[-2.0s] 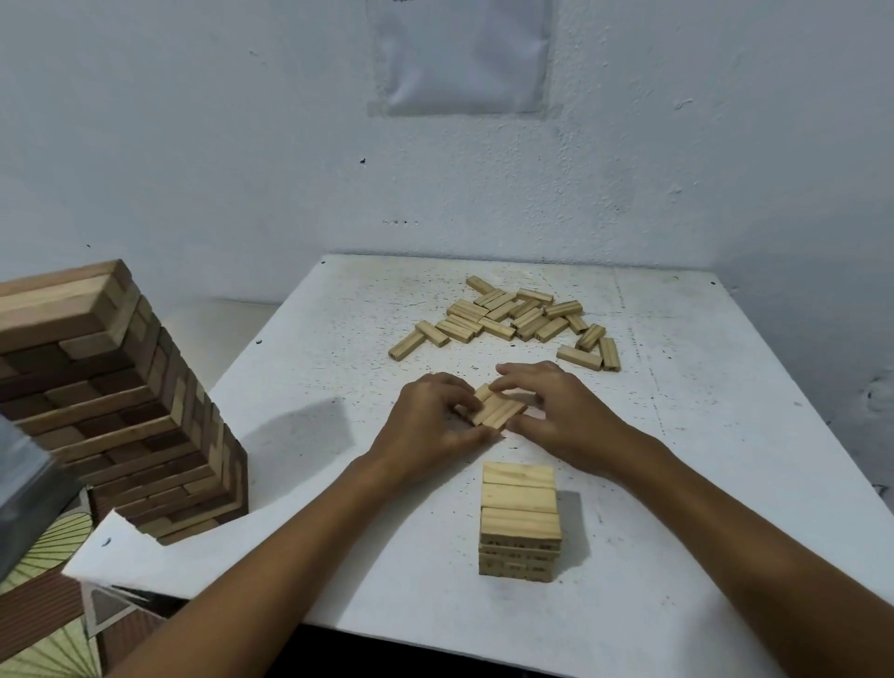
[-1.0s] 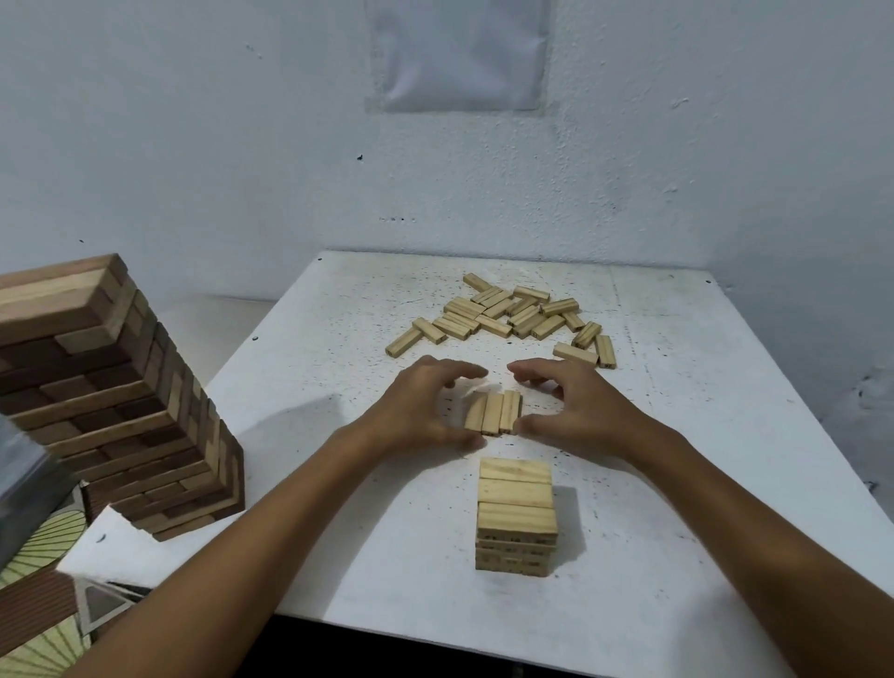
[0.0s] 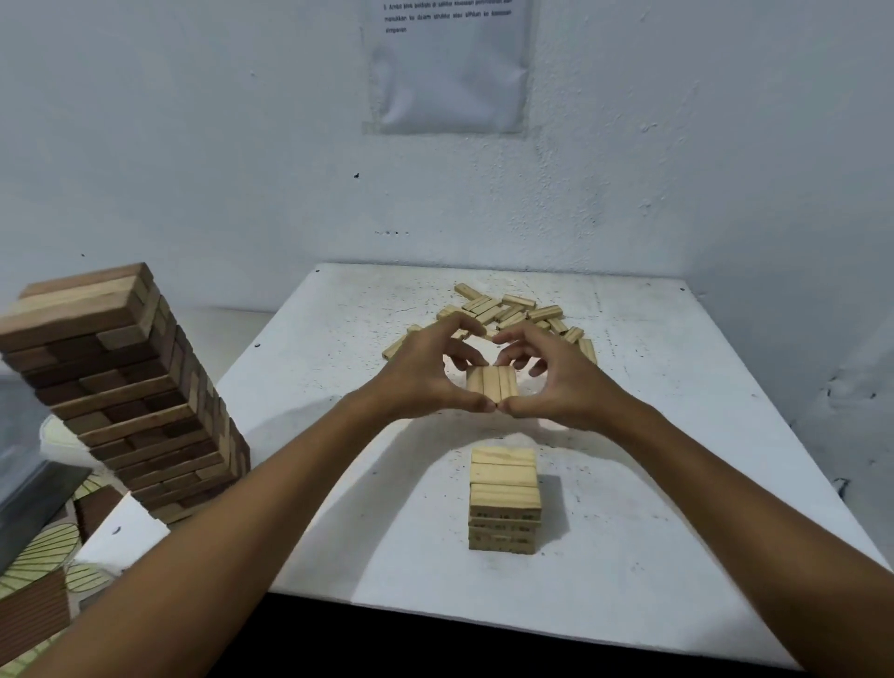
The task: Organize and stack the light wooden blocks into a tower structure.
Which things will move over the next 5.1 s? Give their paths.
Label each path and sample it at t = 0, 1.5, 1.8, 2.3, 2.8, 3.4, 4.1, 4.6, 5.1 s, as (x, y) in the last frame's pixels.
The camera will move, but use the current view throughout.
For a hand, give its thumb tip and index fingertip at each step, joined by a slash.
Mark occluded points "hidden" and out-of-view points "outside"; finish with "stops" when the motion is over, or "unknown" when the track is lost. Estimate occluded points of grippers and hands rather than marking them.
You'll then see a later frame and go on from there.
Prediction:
row of three light wooden blocks: (492, 383) (504, 467) stops
left hand: (490, 407)/(481, 337) (505, 502)/(496, 408) (510, 507)/(498, 411) (494, 504)/(495, 419) (500, 512)/(507, 442) (503, 502)/(502, 434) (448, 370)/(436, 335) (443, 375)/(443, 403) (444, 418)/(449, 416)
right hand: (500, 408)/(492, 343) (510, 502)/(503, 408) (513, 508)/(501, 408) (536, 496)/(514, 406) (528, 493)/(514, 405) (531, 492)/(512, 407) (550, 371)/(544, 348) (535, 385)/(517, 376) (465, 397)/(452, 370)

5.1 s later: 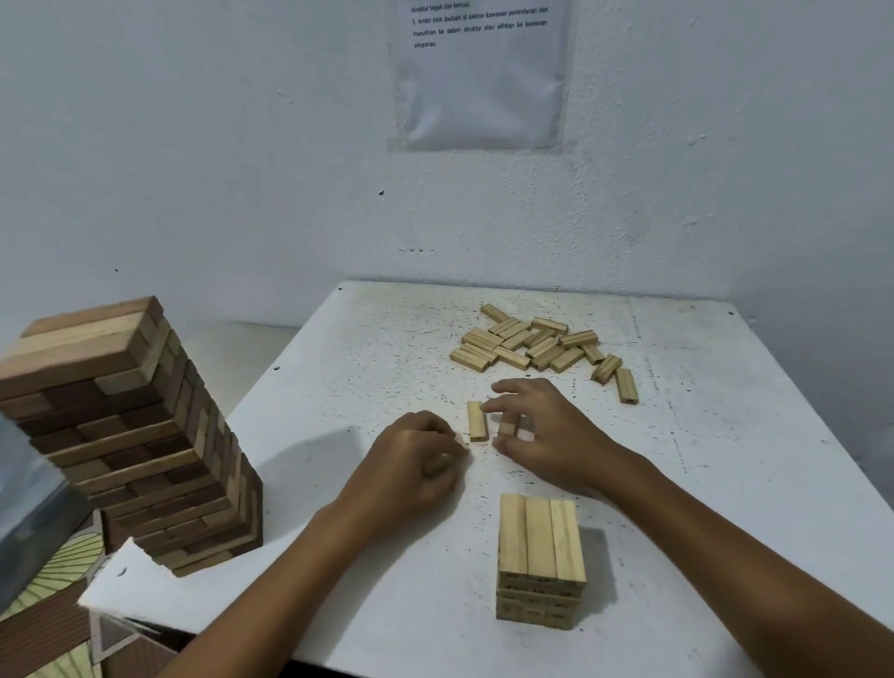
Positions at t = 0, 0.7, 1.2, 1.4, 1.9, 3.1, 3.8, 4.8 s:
row of three light wooden blocks: (479, 422) (487, 451) (495, 449) (495, 446) (513, 446) (515, 445) (533, 420) (541, 531)
left hand: (468, 459)/(475, 455) (456, 470)/(476, 452) (511, 477)/(492, 458) (526, 479)/(500, 415) (495, 415)/(504, 368) (499, 470)/(495, 391) (507, 446)/(498, 368) (515, 575)/(508, 481)
right hand: (492, 434)/(478, 403) (498, 475)/(482, 423) (511, 464)/(501, 444) (525, 446)/(504, 444) (541, 399)/(531, 376) (528, 475)/(534, 368) (553, 453)/(554, 341) (564, 579)/(568, 443)

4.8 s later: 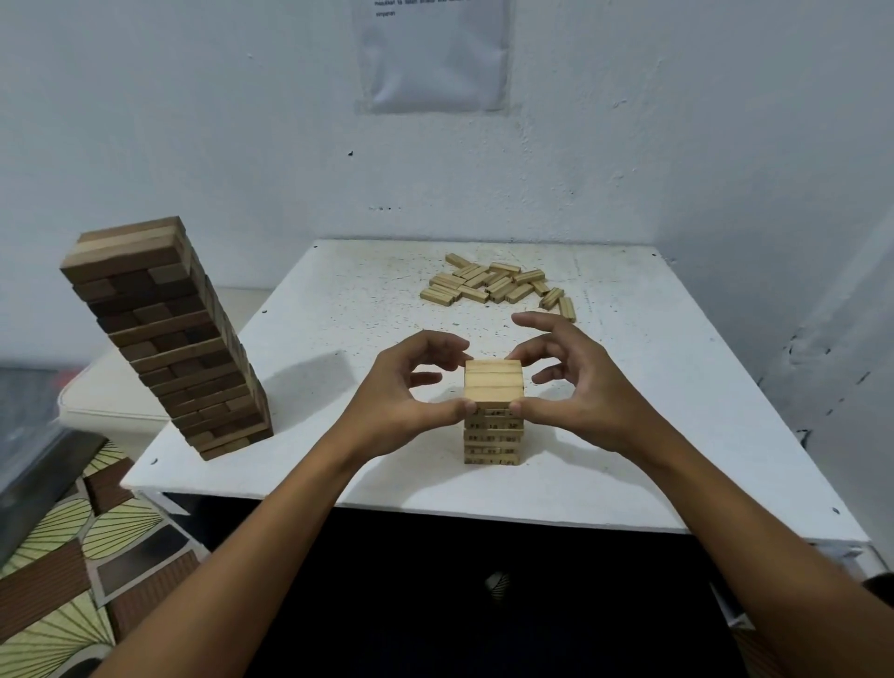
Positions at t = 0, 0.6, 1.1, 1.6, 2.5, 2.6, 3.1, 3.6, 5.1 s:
left hand: (475, 406)/(469, 351) (440, 349)/(469, 332) (455, 351)/(483, 335) (456, 348)/(490, 340) (434, 335)/(439, 330) (446, 336)/(442, 320) (517, 317)/(516, 290) (511, 325)/(507, 338) (513, 349)/(503, 304)
right hand: (510, 409)/(511, 321) (547, 344)/(499, 338) (538, 350)/(475, 390) (532, 351)/(483, 389) (561, 329)/(547, 320) (544, 333)/(547, 312) (549, 311)/(548, 283) (538, 334)/(519, 315) (520, 345)/(522, 279)

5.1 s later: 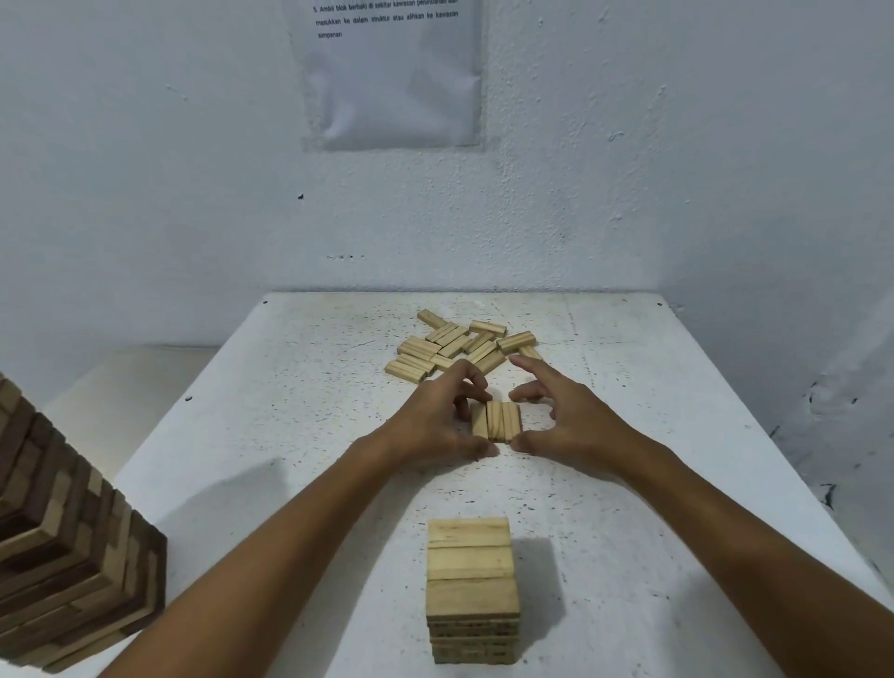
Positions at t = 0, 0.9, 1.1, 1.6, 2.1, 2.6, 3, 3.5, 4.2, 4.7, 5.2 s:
short light wooden block tower: (472, 594) (472, 594) (472, 594) (472, 594) (472, 594) (472, 594) (472, 594) (472, 594) (481, 583) (569, 549) (679, 548)
row of three light wooden blocks: (496, 421) (472, 427) (471, 479) (467, 536) (473, 551) (473, 550) (472, 552) (475, 528) (480, 532) (580, 504) (706, 510)
left hand: (501, 451)/(486, 391) (475, 473)/(448, 384) (471, 530)/(440, 433) (474, 603)/(442, 498) (481, 607)/(455, 508) (476, 609)/(456, 508) (480, 649)/(464, 486) outside/(435, 507) (456, 672)/(448, 514) (546, 627)/(540, 481) (648, 617)/(652, 481)
right hand: (510, 444)/(509, 354) (493, 466)/(477, 337) (495, 520)/(469, 378) (493, 588)/(465, 430) (498, 597)/(473, 451) (500, 599)/(475, 456) (495, 584)/(481, 440) outside/(519, 478) (493, 667)/(517, 480) (578, 629)/(613, 461) (688, 634)/(739, 473)

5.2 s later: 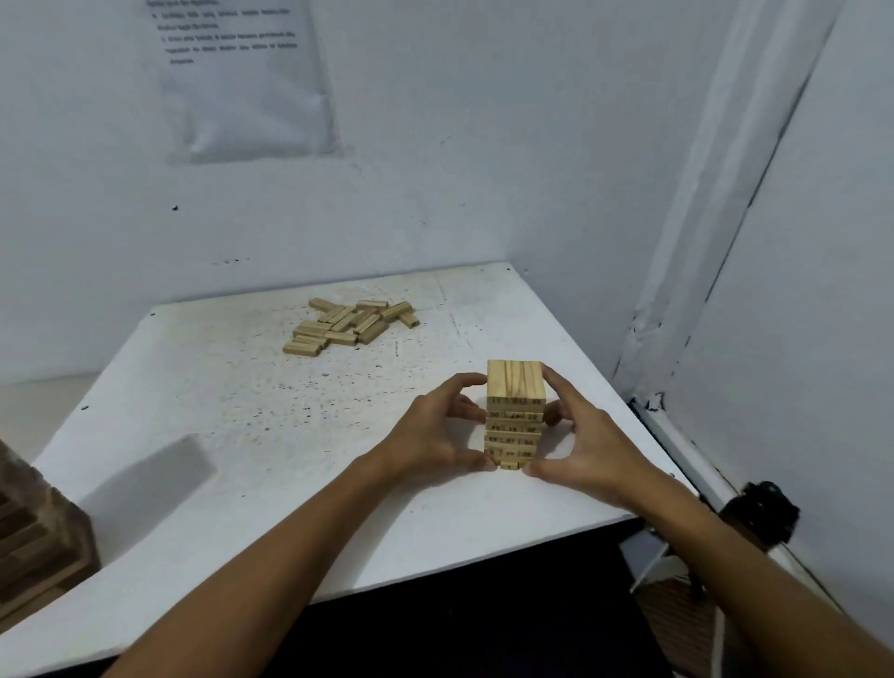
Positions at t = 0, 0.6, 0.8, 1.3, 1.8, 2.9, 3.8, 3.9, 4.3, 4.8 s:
short light wooden block tower: (514, 421) (558, 419) (559, 420) (559, 418) (573, 406) stops
row of three light wooden blocks: (515, 382) (562, 380) stops
pile of loose light wooden blocks: (349, 324) (349, 324) (349, 324) (349, 324) (349, 324) (349, 324) (351, 322) (348, 326) (323, 365) (296, 460)
left hand: (495, 466)/(489, 378) (536, 466)/(534, 379) (545, 470)/(534, 376) (549, 464)/(532, 376) (545, 472)/(527, 380) (307, 401)/(291, 371) (342, 317)/(343, 302) (340, 320)/(342, 307) (310, 359)/(318, 354) (284, 462)/(287, 448)
right hand: (517, 466)/(537, 357) (560, 465)/(585, 361) (561, 465)/(587, 362) (561, 465)/(589, 363) (587, 463)/(586, 368) (350, 350)/(350, 317) (348, 308)/(358, 303) (345, 310)/(351, 306) (319, 348)/(318, 345) (291, 436)/(286, 431)

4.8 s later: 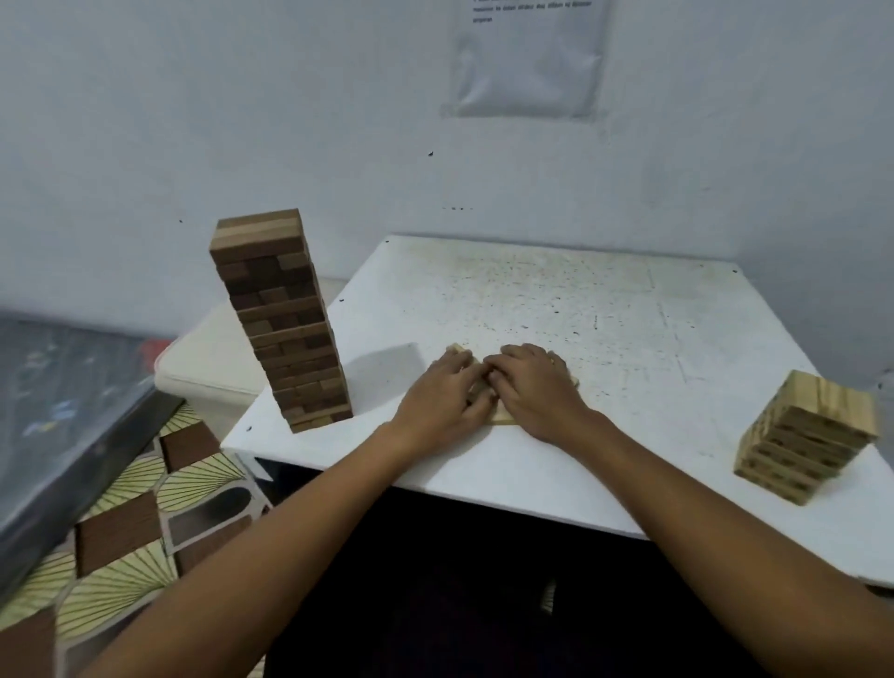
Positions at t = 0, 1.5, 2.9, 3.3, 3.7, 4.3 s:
pile of loose light wooden blocks: (492, 391) (456, 386) stops
light wooden block: hidden (567, 400) (604, 435) (613, 447) stops
left hand: (490, 388)/(487, 379) (544, 431)/(548, 409) (574, 453)/(575, 442) (579, 449)/(587, 437) (574, 460)/(571, 444) (590, 476)/(579, 433)
right hand: (493, 370)/(485, 365) (573, 407)/(555, 391) (602, 448)/(575, 406) (592, 459)/(573, 417) (587, 454)/(574, 421) (605, 464)/(581, 415)

